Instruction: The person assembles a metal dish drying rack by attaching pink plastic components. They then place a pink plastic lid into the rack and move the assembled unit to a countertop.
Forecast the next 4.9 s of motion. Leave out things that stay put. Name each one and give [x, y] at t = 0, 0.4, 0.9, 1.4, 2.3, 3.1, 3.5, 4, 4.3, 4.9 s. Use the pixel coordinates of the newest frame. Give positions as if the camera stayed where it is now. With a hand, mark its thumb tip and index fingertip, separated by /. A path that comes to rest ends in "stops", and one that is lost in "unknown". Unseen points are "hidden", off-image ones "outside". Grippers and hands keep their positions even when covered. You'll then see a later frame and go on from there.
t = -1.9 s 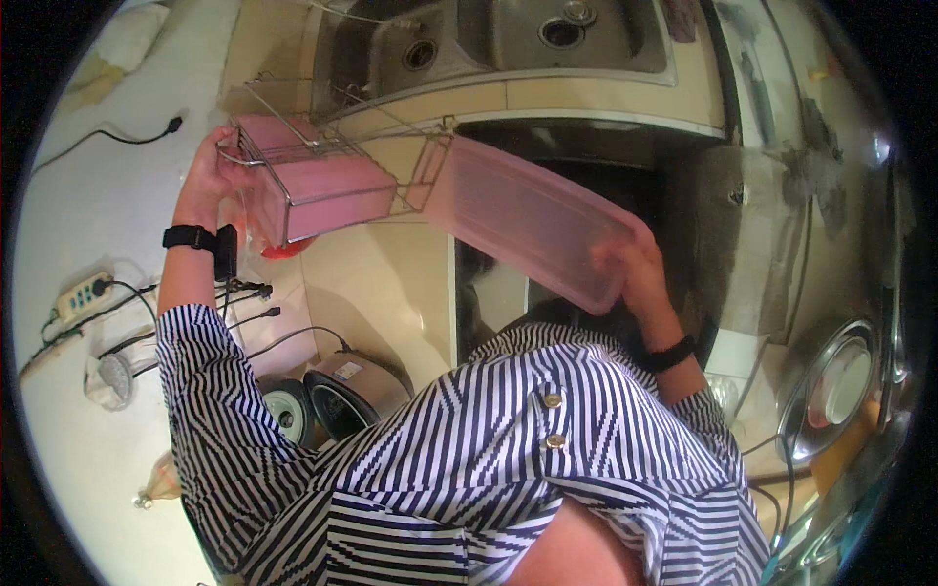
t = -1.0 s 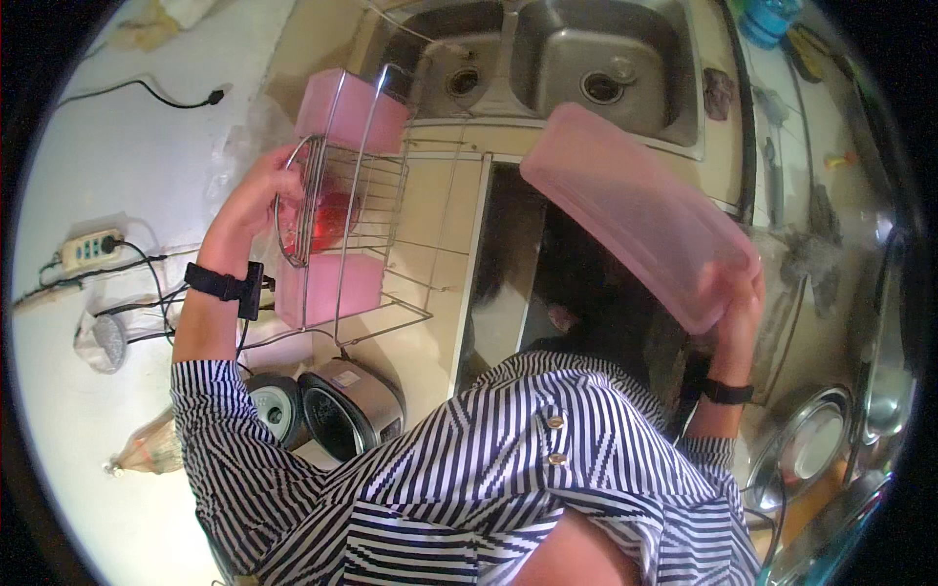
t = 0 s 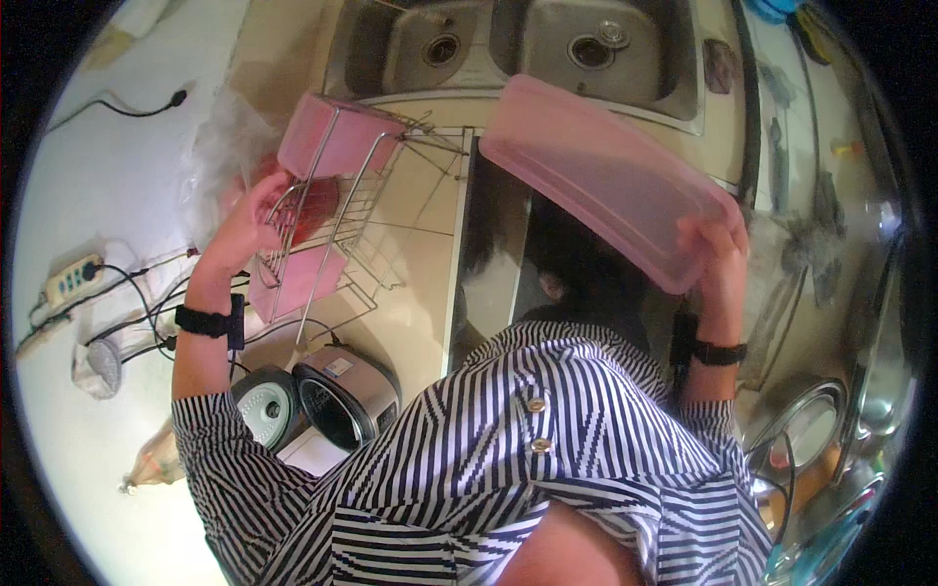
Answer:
metal dish rack with pink holders: [325, 212] [328, 228] [334, 248] [318, 263] [304, 257] stops
long pink plastic tray: [608, 179] [604, 167] [579, 195] [563, 200] [542, 273] [464, 264] [420, 267] [410, 266] [411, 263] [420, 263]
left hand: [278, 236]/[287, 180] [266, 274]/[273, 211] [274, 285]/[279, 237] [272, 292]/[267, 261] [437, 306]/[449, 307] [406, 297]/[409, 288] [363, 292]/[365, 284] [362, 292]/[362, 286] [364, 291]/[362, 285] [382, 285]/[380, 279]
right hand: [710, 221]/[707, 192] [704, 202]/[697, 168] [680, 215]/[671, 177] [662, 209]/[652, 175] [632, 208]/[621, 201] [536, 207]/[532, 207] [497, 254]/[494, 240] [488, 252]/[486, 232] [491, 248]/[492, 239] [505, 248]/[503, 241]

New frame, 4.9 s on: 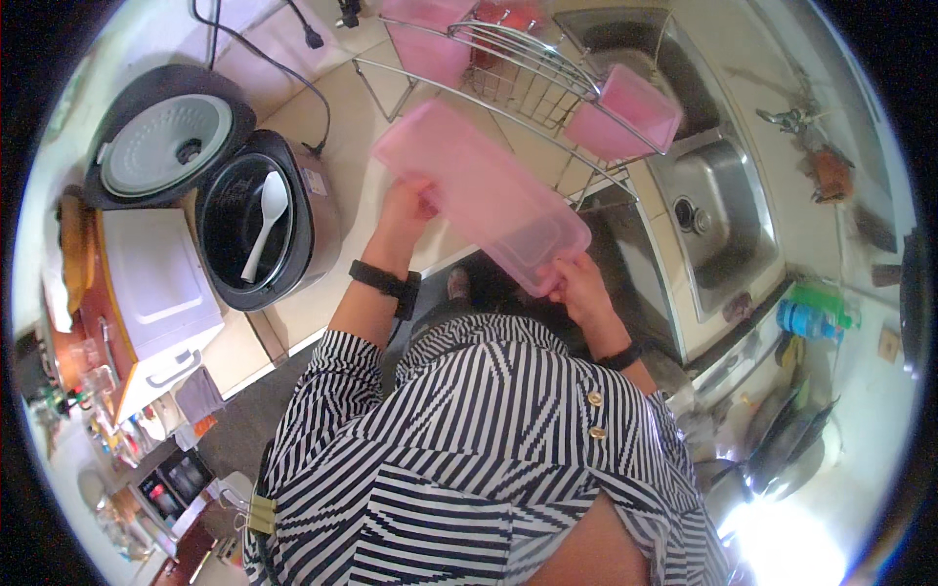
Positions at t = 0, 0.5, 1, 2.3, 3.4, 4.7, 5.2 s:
long pink plastic tray: [484, 195] [497, 196] [495, 201] [579, 276] [626, 282] [583, 255] [586, 254]
left hand: [427, 171]/[429, 164] [454, 176]/[455, 169] [395, 97]/[385, 88] [442, 173]/[447, 166] [533, 182]/[529, 185] [524, 181]/[525, 184] [524, 180]/[526, 185]
right hand: [557, 258]/[553, 252] [574, 262]/[570, 258] [572, 269]/[567, 268] [650, 324]/[644, 324] [678, 353]/[675, 349] [642, 317]/[634, 317] [648, 314]/[640, 316]

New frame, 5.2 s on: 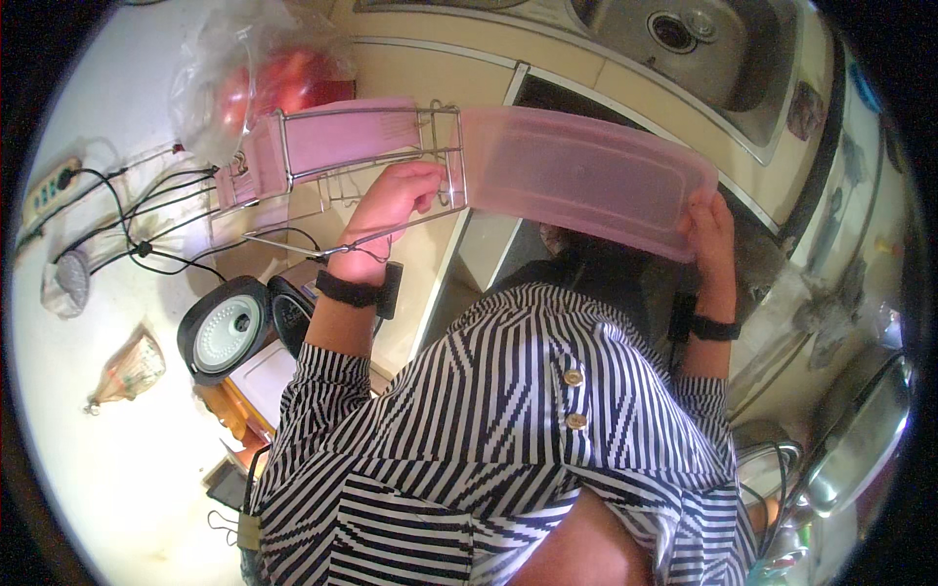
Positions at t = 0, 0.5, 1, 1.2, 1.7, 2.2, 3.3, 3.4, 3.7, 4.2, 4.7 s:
long pink plastic tray: [583, 176] [580, 169] [535, 159] [499, 157] [458, 152] [458, 141] [453, 138] [453, 138] [453, 132] [459, 133] [468, 133]
left hand: [439, 180]/[451, 177] [460, 186]/[470, 188] [482, 188]/[491, 190] [478, 192]/[487, 185] [399, 220]/[395, 211] [398, 211]/[392, 200] [348, 191]/[349, 182] [348, 190]/[349, 182] [347, 182]/[349, 176] [359, 182]/[358, 179] [350, 202]/[353, 194]
right hand: [695, 196]/[689, 202] [684, 181]/[679, 186] [636, 156]/[633, 157] [580, 156]/[581, 156] [523, 135]/[526, 141] [528, 139]/[525, 145] [512, 150]/[509, 149] [511, 151]/[508, 149] [527, 135]/[523, 140] [548, 137]/[542, 139] [554, 133]/[552, 126]

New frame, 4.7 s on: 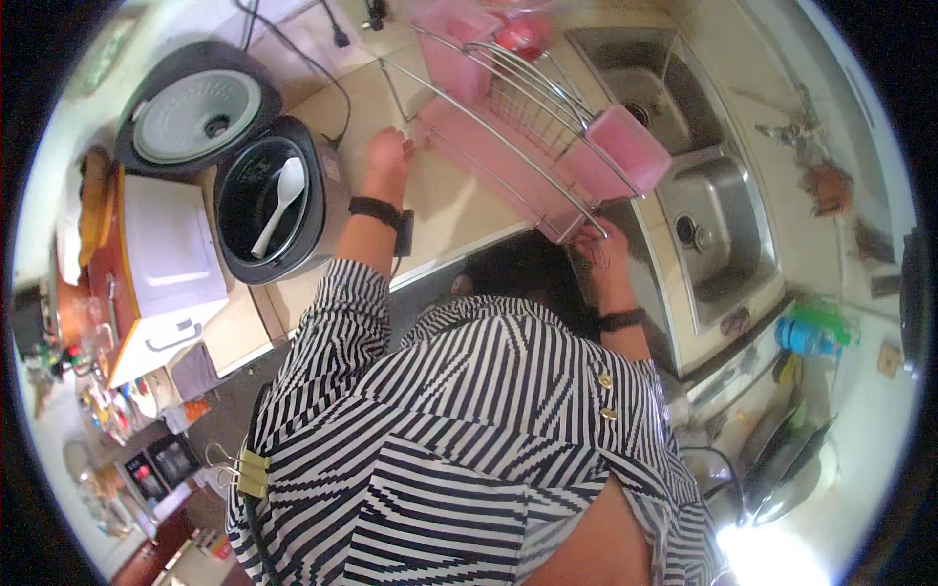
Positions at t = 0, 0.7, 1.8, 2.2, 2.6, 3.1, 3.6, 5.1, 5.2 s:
metal dish rack with pink holders: [528, 117] [568, 110] [585, 113] [586, 138] [628, 118] [627, 120] [568, 64] outside outside
long pink plastic tray: [506, 168] [533, 161] [547, 159] [557, 198] [600, 187] [604, 205] [581, 146] [408, 40] [404, 1]
left hand: [397, 129]/[397, 127] [455, 190]/[463, 182] [457, 199]/[462, 192] [446, 183]/[454, 180] [480, 168]/[500, 166] [484, 193]/[499, 194] [457, 156]/[466, 161] [270, 163]/[275, 156] [304, 149]/[305, 143]
right hand: [591, 221]/[590, 215] [638, 184]/[650, 137] [644, 154]/[653, 101] [692, 187]/[693, 112] [762, 172]/[759, 83] [743, 122]/[722, 38] [663, 16]/outside unknown

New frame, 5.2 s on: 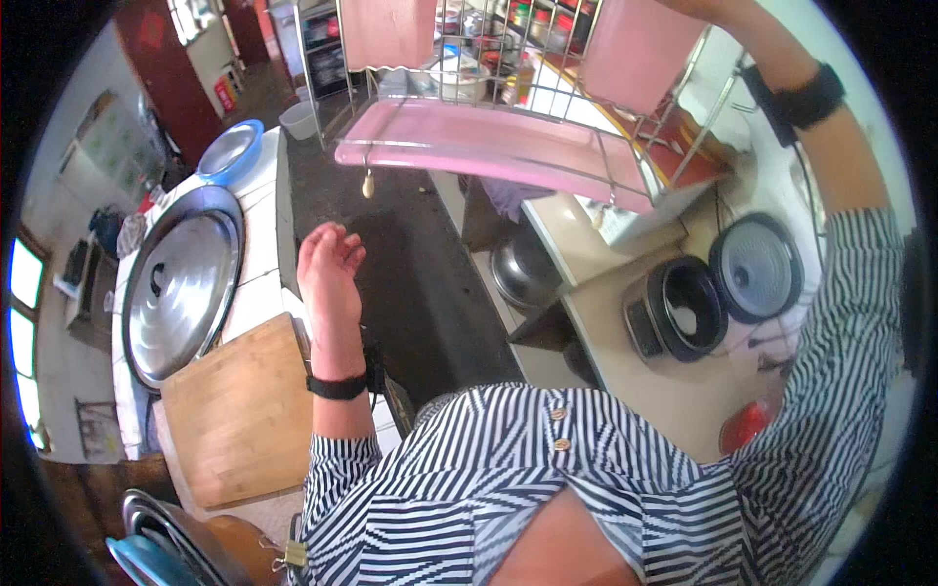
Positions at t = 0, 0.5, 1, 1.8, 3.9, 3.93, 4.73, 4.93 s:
metal dish rack with pink holders: [506, 73] [452, 16] [415, 63] [386, 28] outside outside outside outside
long pink plastic tray: [495, 149] [452, 77] [420, 130] [387, 77] outside outside outside outside
left hand: [328, 232]/[332, 224] [380, 292]/[381, 285] [335, 274]/[338, 267] [307, 195]/[311, 192] [407, 13]/[407, 9] [412, 11]/[410, 6] outside outside
right hand: outside outside [435, 23]/outside [405, 8]/outside outside outside outside outside

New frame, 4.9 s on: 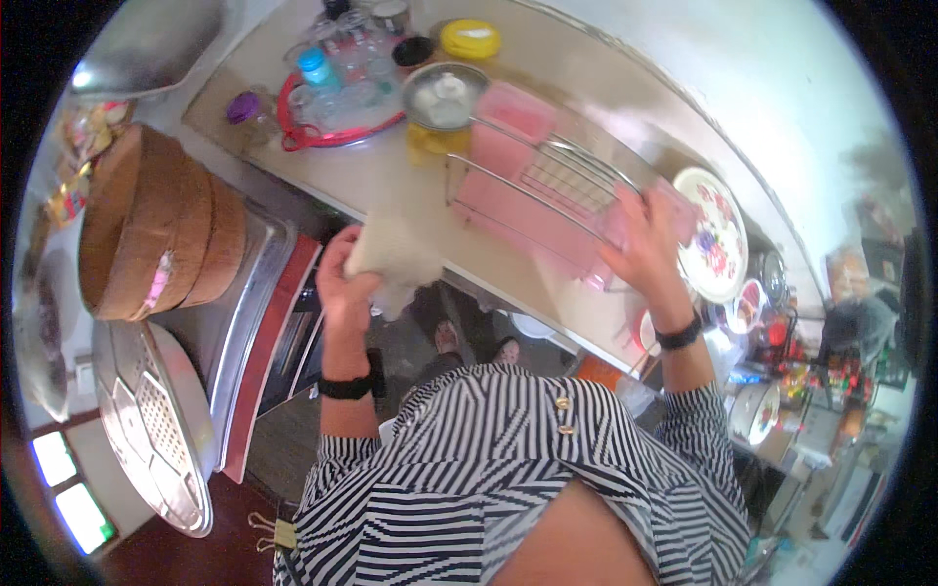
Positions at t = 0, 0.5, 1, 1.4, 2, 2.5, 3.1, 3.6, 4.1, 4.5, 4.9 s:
metal dish rack with pink holders: [564, 183] [543, 177] stops
off-white cloth: [396, 261] [611, 314] [602, 314] [604, 293] [576, 201] [564, 216] [555, 253] [569, 296] [585, 228] [574, 254] [599, 267]
left hand: [377, 275]/[367, 253] [510, 325]/[521, 293] [519, 343]/[542, 300] [487, 292]/[500, 262] [467, 130]/[468, 108] [473, 154]/[469, 132] [533, 208]/[554, 189] [477, 282]/[480, 256] [488, 159]/[497, 136] [526, 199]/[534, 177] [514, 213]/[514, 194]
right hand: [606, 237]/[620, 184] [616, 282]/[603, 228] [621, 327]/[615, 302] [628, 342]/[630, 312] [671, 200]/[677, 186] [636, 230]/[641, 221] [559, 251]/[554, 224] [610, 291]/[604, 257] [638, 238]/[643, 228] [594, 244]/[602, 242] [634, 302]/[645, 293]

